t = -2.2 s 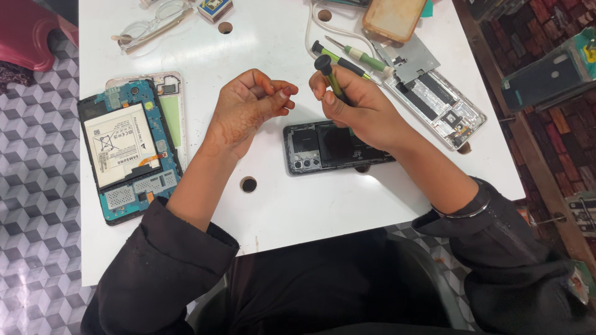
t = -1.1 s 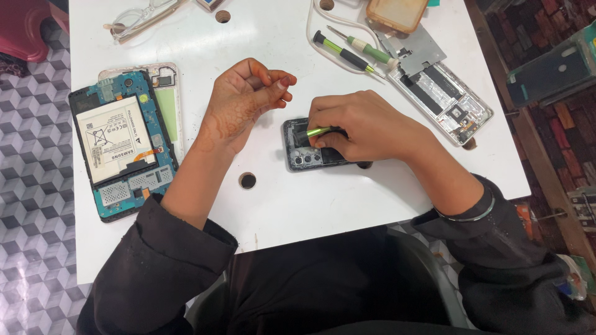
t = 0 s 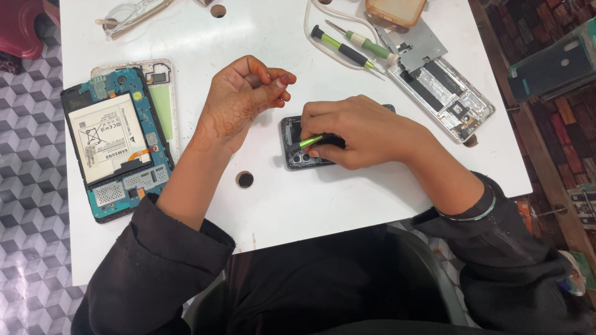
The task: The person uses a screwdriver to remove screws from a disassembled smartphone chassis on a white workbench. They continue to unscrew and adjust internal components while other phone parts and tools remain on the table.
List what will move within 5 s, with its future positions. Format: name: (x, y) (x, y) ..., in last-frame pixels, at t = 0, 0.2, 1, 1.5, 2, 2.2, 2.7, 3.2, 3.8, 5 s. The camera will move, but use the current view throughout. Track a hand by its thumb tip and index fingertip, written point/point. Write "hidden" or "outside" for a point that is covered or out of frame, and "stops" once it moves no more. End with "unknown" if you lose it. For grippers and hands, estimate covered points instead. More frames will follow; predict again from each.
black and lime-green screwdriver: (323, 140) (322, 141) (302, 155) (302, 158) (307, 146) (319, 120) (319, 112) (313, 121) (315, 144) (321, 129)
black opened smartphone chassis: (337, 138) (337, 138) (337, 138) (337, 138) (337, 138) (337, 138) (337, 138) (337, 138) (337, 138) (353, 134)
left hand: (286, 84)/(270, 83) (286, 84)/(270, 83) (286, 86)/(271, 87) (286, 88)/(272, 88) (287, 90)/(274, 88) (289, 99)/(277, 96) (288, 102)/(278, 97) (288, 102)/(277, 97) (296, 117)/(292, 104) (320, 165)/(325, 153)
right hand: (315, 157)/(313, 147) (311, 158)/(310, 147) (307, 162)/(303, 155) (304, 169)/(304, 159) (302, 158)/(301, 151) (303, 130)/(300, 119) (312, 131)/(332, 81) (307, 139)/(324, 93) (312, 172)/(320, 134) (377, 52)/(377, 32)

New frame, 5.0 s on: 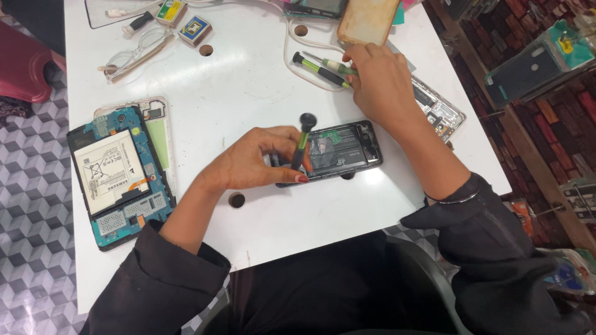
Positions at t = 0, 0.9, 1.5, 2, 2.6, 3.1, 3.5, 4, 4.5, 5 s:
black and lime-green screwdriver: (300, 152) (256, 156) (238, 140) (240, 141) (239, 141) (241, 141) stops
pale green screwdriver with white cap: (345, 70) (384, 80) (365, 73) (363, 75) (360, 77) (356, 73) (357, 74) (356, 72) (360, 65) (363, 63)
black opened smartphone chassis: (328, 154) (329, 151) (303, 132) stops
left hand: (302, 185)/(306, 173) (291, 197)/(298, 188) (272, 178)/(276, 169) stops
right hand: (349, 78)/(346, 61) (386, 71)/(396, 47) (369, 60)/(382, 42) (368, 64)/(378, 47) (367, 78)/(376, 59) (356, 80)/(367, 49) (357, 84)/(368, 48) (356, 85)/(368, 43) (363, 77)/(374, 29) (364, 72)/(376, 23)

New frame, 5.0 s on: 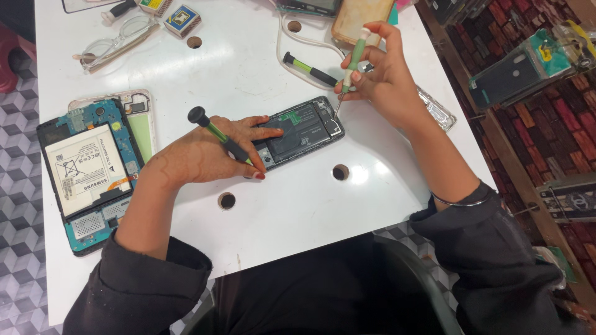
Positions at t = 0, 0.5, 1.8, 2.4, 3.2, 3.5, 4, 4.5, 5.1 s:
black and lime-green screwdriver: (228, 141) (229, 142) (229, 142) (233, 143) (230, 142) (230, 144) (237, 148) (236, 143) (250, 134)
pale green screwdriver with white cap: (353, 65) (353, 62) (342, 81) (356, 65) (356, 52) (354, 67) (353, 79) stops
left hand: (261, 181)/(266, 173) (261, 181)/(265, 173) (260, 182)/(266, 173) (266, 183)/(269, 174) (263, 182)/(266, 173) (262, 183)/(265, 174) (257, 176)/(263, 162) (248, 173)/(255, 164) (244, 182)/(248, 141)
right hand: (353, 74)/(367, 24) (354, 75)/(368, 20) (354, 97)/(355, 53) (339, 80)/(374, 30) (350, 69)/(381, 11) (360, 73)/(369, 53) (256, 181)/(257, 119) (247, 177)/(230, 105) (256, 141)/(247, 98)

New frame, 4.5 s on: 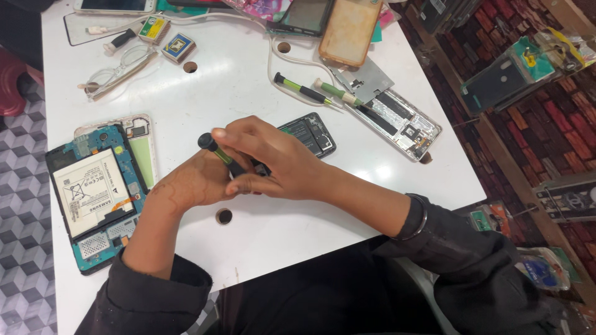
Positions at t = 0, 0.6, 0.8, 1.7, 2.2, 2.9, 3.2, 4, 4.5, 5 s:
black and lime-green screwdriver: (229, 162) (241, 154) (238, 158) (244, 176) (246, 174) (242, 168) (247, 163) (284, 104) (311, 85) (307, 87)
black opened smartphone chassis: (284, 149) (279, 153) (278, 153) (277, 154) (279, 154) (277, 154) (277, 154) (276, 156) (258, 143) (254, 144)
left hand: (244, 188)/(250, 179) (239, 198)/(242, 158) (236, 195)/(246, 146) (234, 200)/(247, 160) (238, 198)/(254, 150) (244, 195)/(253, 154) (246, 195)/(261, 145) (259, 204)/(263, 137) (239, 180)/(234, 122) (266, 176)/(245, 127)
right hand: (237, 195)/(216, 134) (248, 159)/(236, 122) (246, 170)/(234, 134) (238, 207)/(232, 158) (240, 201)/(235, 155) (245, 186)/(241, 143) (240, 184)/(245, 132) (268, 112)/(286, 70) (304, 94)/(312, 50) (303, 94)/(318, 48)

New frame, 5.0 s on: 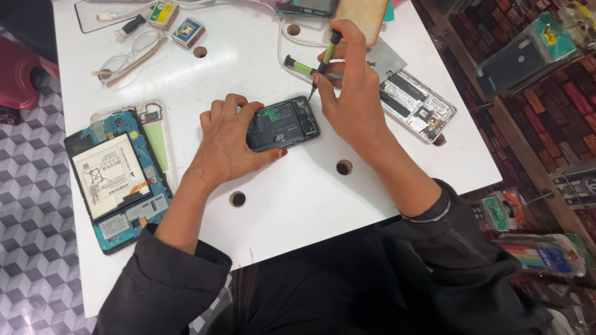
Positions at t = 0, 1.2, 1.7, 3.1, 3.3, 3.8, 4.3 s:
black and lime-green screwdriver: (323, 67) (317, 60) (302, 69) (289, 72) (292, 70) (288, 79) (284, 86)
black opened smartphone chassis: (268, 128) (267, 129) (266, 128) (261, 136) (262, 136) (259, 150) (256, 151)
left hand: (281, 159)/(259, 110) (299, 152)/(294, 113) (299, 151)/(293, 109) (289, 108)/(290, 99) (290, 109)/(291, 102) (301, 169)/(290, 120) (299, 170)/(286, 124)
right hand: (318, 75)/(336, 25) (303, 86)/(334, 22) (294, 87)/(310, 35) (282, 79)/(290, 33) (285, 78)/(292, 33) (283, 90)/(292, 45) (284, 95)/(287, 55)

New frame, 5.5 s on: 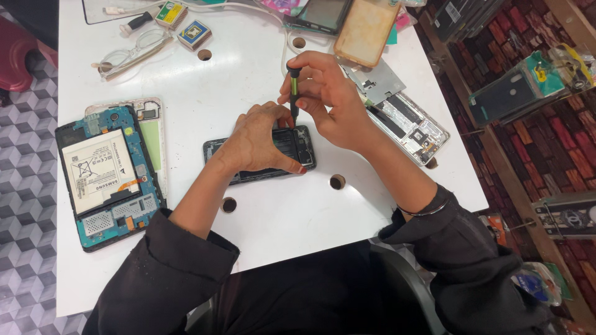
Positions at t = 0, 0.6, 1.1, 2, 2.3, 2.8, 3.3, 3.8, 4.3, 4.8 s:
black and lime-green screwdriver: (294, 95) (296, 97) (292, 98) (295, 96) (291, 101) (302, 109) (297, 109) (300, 108) (305, 107) (307, 106)
left hand: (301, 174)/(290, 130) (302, 173)/(289, 132) (302, 174)/(291, 128) (302, 174)/(291, 129) (301, 174)/(292, 121) (302, 176)/(292, 128) (297, 177)/(290, 131) (298, 179)/(290, 130) (299, 177)/(289, 129) (295, 153)/(292, 130)
right hand: (299, 100)/(293, 65) (294, 109)/(303, 76) (284, 112)/(291, 70) (299, 104)/(302, 73) (288, 119)/(292, 80) (300, 117)/(309, 93) (289, 125)/(298, 92) (300, 119)/(310, 91) (308, 109)/(319, 86) (311, 107)/(324, 84)

